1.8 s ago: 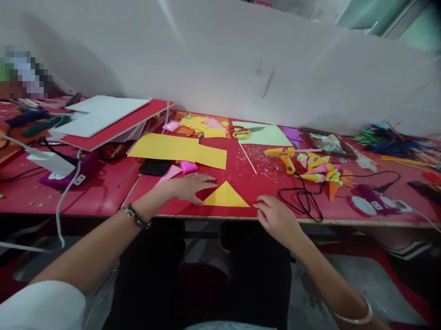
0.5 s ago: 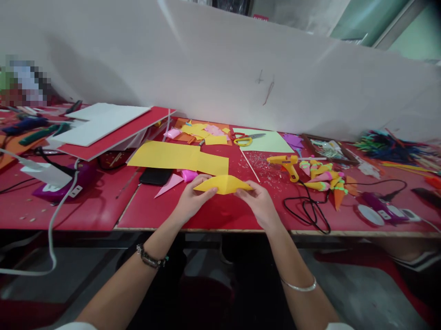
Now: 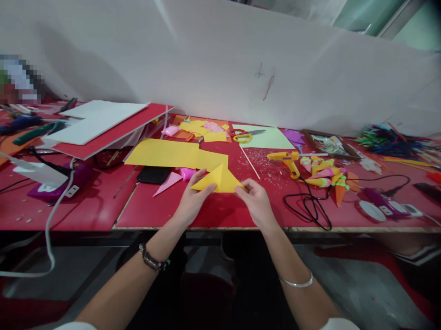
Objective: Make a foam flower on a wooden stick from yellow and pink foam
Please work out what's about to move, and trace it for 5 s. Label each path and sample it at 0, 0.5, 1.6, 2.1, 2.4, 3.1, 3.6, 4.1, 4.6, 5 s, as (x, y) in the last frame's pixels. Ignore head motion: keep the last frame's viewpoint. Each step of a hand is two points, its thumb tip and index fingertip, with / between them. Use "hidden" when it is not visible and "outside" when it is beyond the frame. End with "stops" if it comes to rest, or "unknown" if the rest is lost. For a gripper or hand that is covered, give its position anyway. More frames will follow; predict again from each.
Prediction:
folded yellow triangle: (220, 181) (223, 179) (229, 184) (225, 193) (222, 191) (221, 191) (218, 195) (226, 190) (230, 190) (223, 192)
left hand: (214, 184)/(208, 173) (220, 185)/(219, 185) (223, 193)/(224, 190) (226, 195)/(225, 194) (225, 192)/(224, 190) (224, 190)/(222, 189) (223, 193)/(221, 196) (227, 197)/(219, 211) (225, 193)/(223, 209) (218, 189)/(209, 207)
right hand: (236, 187)/(239, 191) (231, 190)/(228, 184) (224, 195)/(221, 187) (221, 203)/(216, 193) (221, 202)/(217, 191) (230, 189)/(233, 184) (227, 194)/(225, 192) (235, 188)/(234, 194) (235, 188)/(237, 198) (222, 209)/(223, 188)

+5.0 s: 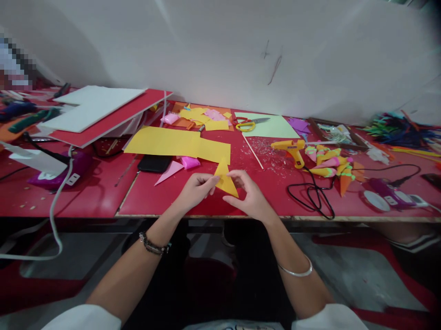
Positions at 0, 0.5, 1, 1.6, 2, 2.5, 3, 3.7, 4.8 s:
folded yellow triangle: (225, 181) (224, 181) (232, 180) (232, 181) (231, 181) (228, 180) (233, 176) (234, 176) (237, 189)
left hand: (220, 178)/(211, 195) (219, 178)/(211, 193) (227, 185)/(221, 201) (230, 185)/(223, 199) (229, 184)/(224, 200) (222, 175)/(218, 197) (226, 179)/(231, 197) (232, 186)/(230, 196) (233, 193)/(233, 205)
right hand: (225, 197)/(226, 176) (231, 192)/(223, 181) (232, 182)/(232, 185) (232, 182)/(237, 176) (233, 181)/(234, 188) (241, 182)/(232, 167) (234, 182)/(233, 189) (233, 182)/(237, 167) (237, 179)/(237, 189)

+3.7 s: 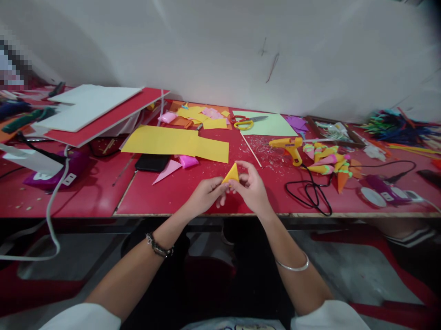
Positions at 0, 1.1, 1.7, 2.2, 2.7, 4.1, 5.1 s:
folded yellow triangle: (232, 174) (235, 187) (226, 173) (245, 146) (242, 149) stops
small yellow sheet: (214, 149) (214, 149) (214, 149) (214, 149) (210, 149) (236, 190) (229, 188)
left hand: (230, 184)/(228, 194) (232, 191)/(231, 203) (223, 179)/(216, 199) (224, 180)/(223, 200) (229, 188)/(224, 203) (221, 188)/(226, 172) (228, 203)/(227, 174)
right hand: (231, 180)/(235, 165) (235, 176)/(235, 187) (230, 177)/(228, 188) (249, 152)/(240, 161) (210, 157)/(213, 151) (258, 191)/(247, 190) (232, 182)/(236, 185)

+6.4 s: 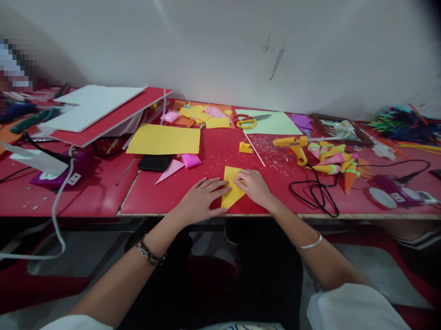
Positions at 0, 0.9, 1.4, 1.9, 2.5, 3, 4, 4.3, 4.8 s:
small yellow sheet: (233, 186) (237, 181) (238, 181) (237, 184) (226, 202) (226, 195) (226, 194) (228, 193) (223, 195)
left hand: (228, 211)/(233, 189) (226, 209)/(231, 183) (225, 210)/(232, 183) (226, 215)/(235, 190) (218, 218)/(226, 206) (216, 209)/(212, 205) (208, 201)/(221, 188) (208, 208)/(224, 206) (192, 214)/(206, 210)
right hand: (234, 180)/(239, 183) (242, 213)/(228, 208) (260, 194)/(252, 186) (248, 202)/(243, 186) (239, 220)/(228, 202) (234, 206)/(232, 205) (233, 198)/(241, 204) (234, 198)/(239, 202) (229, 213)/(212, 209)

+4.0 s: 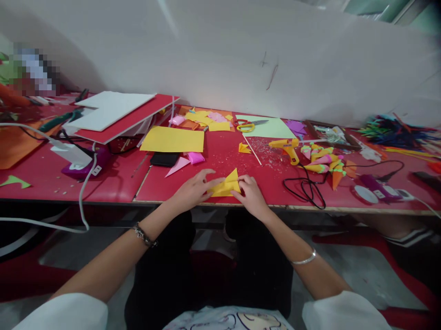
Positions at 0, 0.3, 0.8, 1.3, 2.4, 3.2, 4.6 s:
small yellow sheet: (226, 186) (228, 186) (223, 186) (225, 186) (229, 180) (234, 178) (234, 181)
left hand: (210, 192)/(222, 180) (210, 197)/(225, 196) (197, 202)/(209, 199) (194, 203)/(210, 200) (221, 178)/(228, 169) (233, 177)/(232, 166) (234, 177)/(232, 166)
right hand: (233, 189)/(239, 195) (233, 190)/(238, 193) (229, 201)/(214, 198) (249, 203)/(234, 197) (239, 174)/(235, 177) (240, 170)/(238, 170) (272, 177)/(268, 178)

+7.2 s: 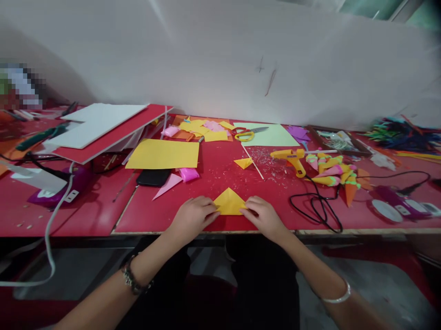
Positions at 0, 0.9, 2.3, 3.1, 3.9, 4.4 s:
small yellow sheet: (229, 204) (228, 201) (227, 202) (231, 201) (231, 197) (223, 165)
left hand: (218, 212)/(215, 214) (216, 201)/(207, 206) (204, 211)/(218, 196) (226, 212)/(225, 190) (215, 185)/(222, 187) (215, 166)/(217, 161)
right hand: (241, 209)/(245, 217) (240, 199)/(245, 206) (245, 220)/(232, 213) (254, 218)/(251, 198) (247, 194)/(232, 187) (237, 162)/(239, 166)

